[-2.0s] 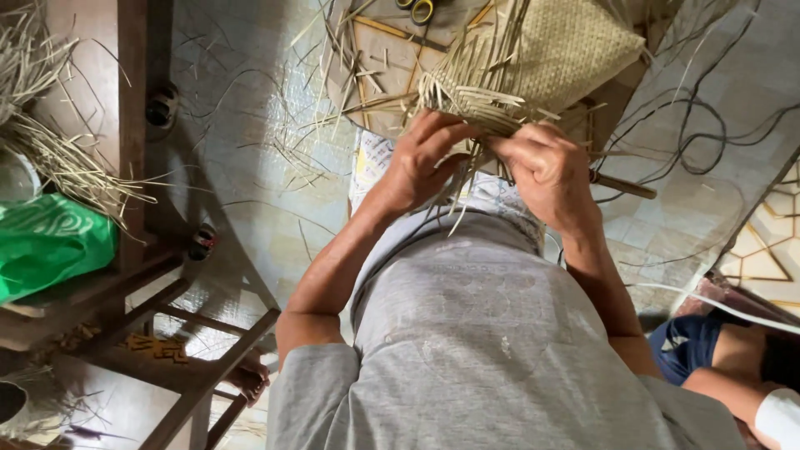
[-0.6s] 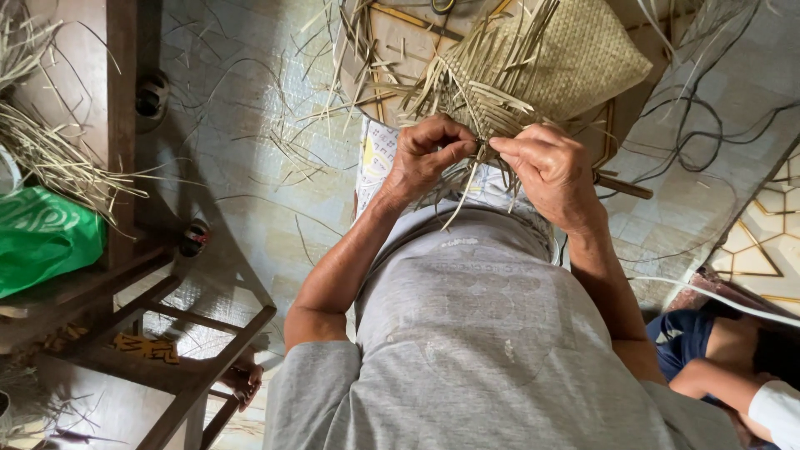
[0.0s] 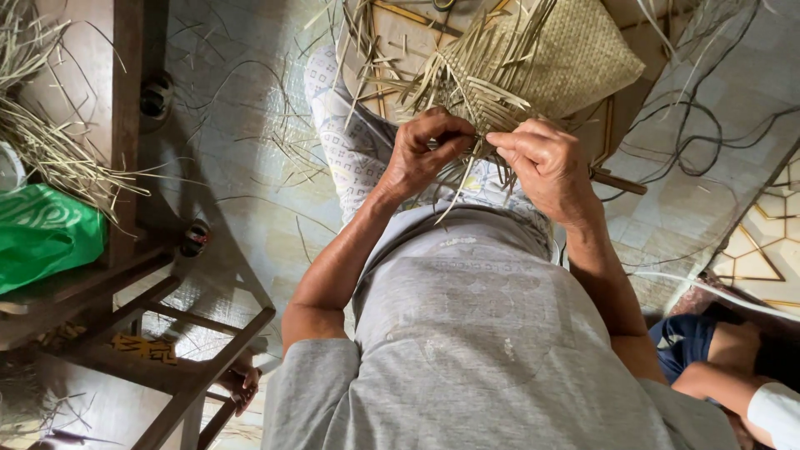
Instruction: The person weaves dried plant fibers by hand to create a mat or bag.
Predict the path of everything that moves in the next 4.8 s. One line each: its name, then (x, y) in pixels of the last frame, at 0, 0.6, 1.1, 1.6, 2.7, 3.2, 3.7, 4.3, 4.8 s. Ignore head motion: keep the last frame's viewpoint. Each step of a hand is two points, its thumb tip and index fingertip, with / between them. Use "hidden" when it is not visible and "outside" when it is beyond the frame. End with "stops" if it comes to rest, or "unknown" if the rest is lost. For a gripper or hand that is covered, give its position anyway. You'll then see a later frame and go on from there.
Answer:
woven straw bag with loose fiber ends: (531, 70) (524, 74) (518, 82) (506, 72) stops
thin wooden-handled weaving tool: (615, 183) (608, 180) (605, 187) (587, 192) (579, 186) (581, 188) (583, 189) (579, 189) (601, 206)
left hand: (472, 141)/(474, 132) (467, 145)/(466, 136) (468, 149)/(464, 138) (447, 121)/(437, 103) (450, 123)/(437, 126) (446, 134)/(441, 130) (455, 122)/(443, 100) (461, 153)/(441, 146) (448, 127)/(445, 124)
right hand: (499, 146)/(490, 141) (495, 147)/(481, 141) (489, 156)/(478, 150) (484, 152)/(465, 141) (482, 147)/(458, 132) (482, 149)/(459, 140) (490, 144)/(459, 123) (487, 146)/(456, 127) (506, 163)/(478, 145)

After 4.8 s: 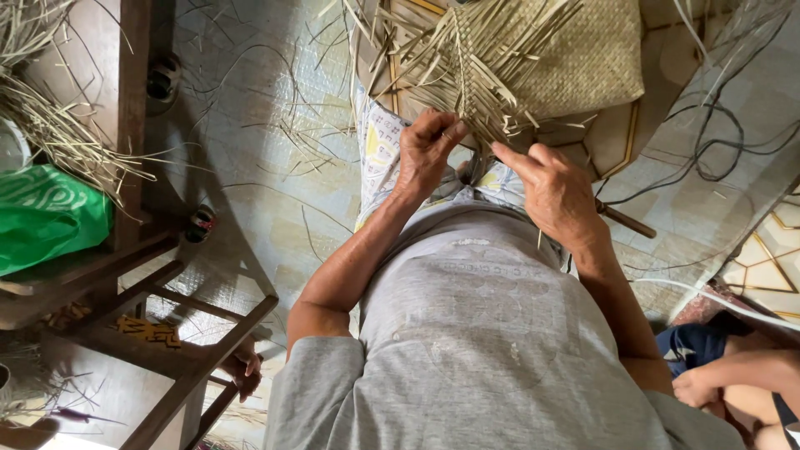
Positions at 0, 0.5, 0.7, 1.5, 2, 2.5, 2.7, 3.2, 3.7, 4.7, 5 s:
woven straw bag with loose fiber ends: (528, 67) (533, 69) (533, 67) (536, 68) (536, 60) (532, 63) (533, 65) (546, 65) (547, 63) (541, 68) (541, 68)
thin wooden-handled weaving tool: (622, 219) (638, 235) (634, 230) (629, 208) (626, 195) (626, 200) (634, 208) (620, 195) (626, 192) (615, 188) (619, 188)
left hand: (465, 127)/(461, 123) (475, 129)/(461, 92) (487, 138)/(474, 104) (481, 120)/(479, 131) (462, 115)/(465, 128) (467, 117)/(467, 125) (475, 123)/(470, 135) (477, 124)/(473, 144) (487, 134)/(490, 126) (480, 146)/(475, 141) (484, 145)/(479, 140)
right hand: (524, 168)/(496, 148) (536, 182)/(505, 159) (536, 171)/(506, 147) (555, 159)/(537, 125) (515, 143)/(484, 125) (514, 149)/(481, 128) (505, 149)/(482, 134) (507, 147)/(494, 138) (513, 143)/(499, 141) (504, 149)/(496, 144) (504, 149)/(496, 144)

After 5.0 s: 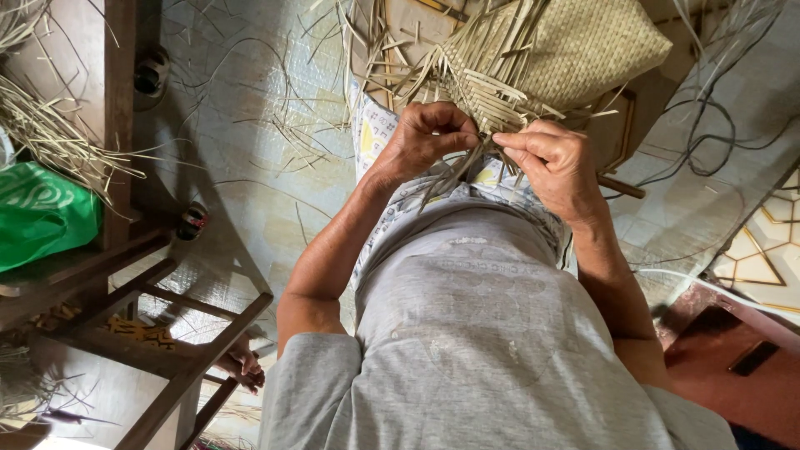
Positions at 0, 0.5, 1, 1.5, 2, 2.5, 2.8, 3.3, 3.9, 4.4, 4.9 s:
woven straw bag with loose fiber ends: (540, 65) (536, 66) (535, 68) (533, 68) (532, 65) (527, 62) (526, 60) (509, 52) (565, 87) (565, 86) (570, 83)
thin wooden-handled weaving tool: (618, 186) (611, 187) (610, 188) (611, 188) (609, 189) (599, 198) (621, 206) (628, 225) (647, 221) (656, 224) (648, 221)
left hand: (482, 143)/(477, 138) (473, 144)/(467, 139) (475, 145)/(467, 139) (473, 147)/(468, 142) (485, 143)/(476, 128) (487, 159)/(470, 115) (472, 128)/(462, 123) (463, 124)/(449, 122) (507, 150)/(505, 131) (497, 142)/(498, 134) (498, 147)/(501, 137)
right hand: (502, 147)/(494, 142) (501, 147)/(493, 141) (500, 150)/(492, 142) (500, 152)/(491, 146) (501, 145)/(484, 136) (502, 144)/(478, 127) (522, 157)/(495, 140) (554, 156)/(537, 125) (534, 157)/(511, 138) (536, 165)/(508, 147) (533, 160)/(506, 147)

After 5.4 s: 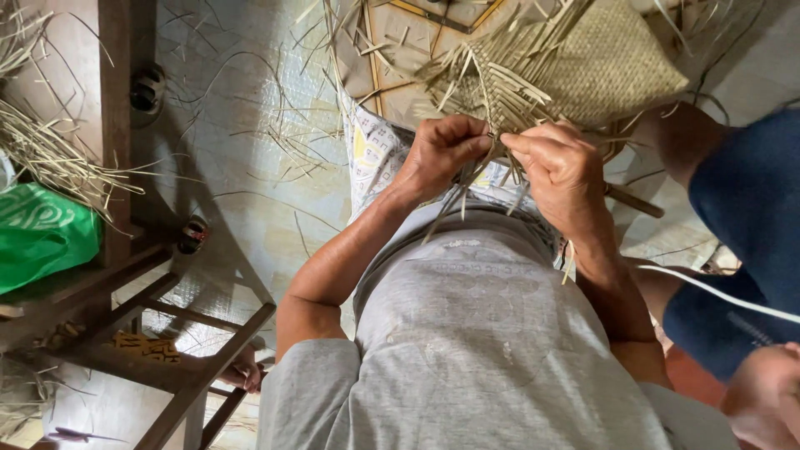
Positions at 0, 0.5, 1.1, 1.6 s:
thin wooden-handled weaving tool: (631, 200) (643, 198) (646, 192) (645, 189)
left hand: (491, 144)/(493, 138) (471, 150)/(465, 158) (498, 138)/(501, 125) (494, 131)/(503, 126)
right hand: (516, 147)/(498, 139) (528, 141)/(511, 135) stops

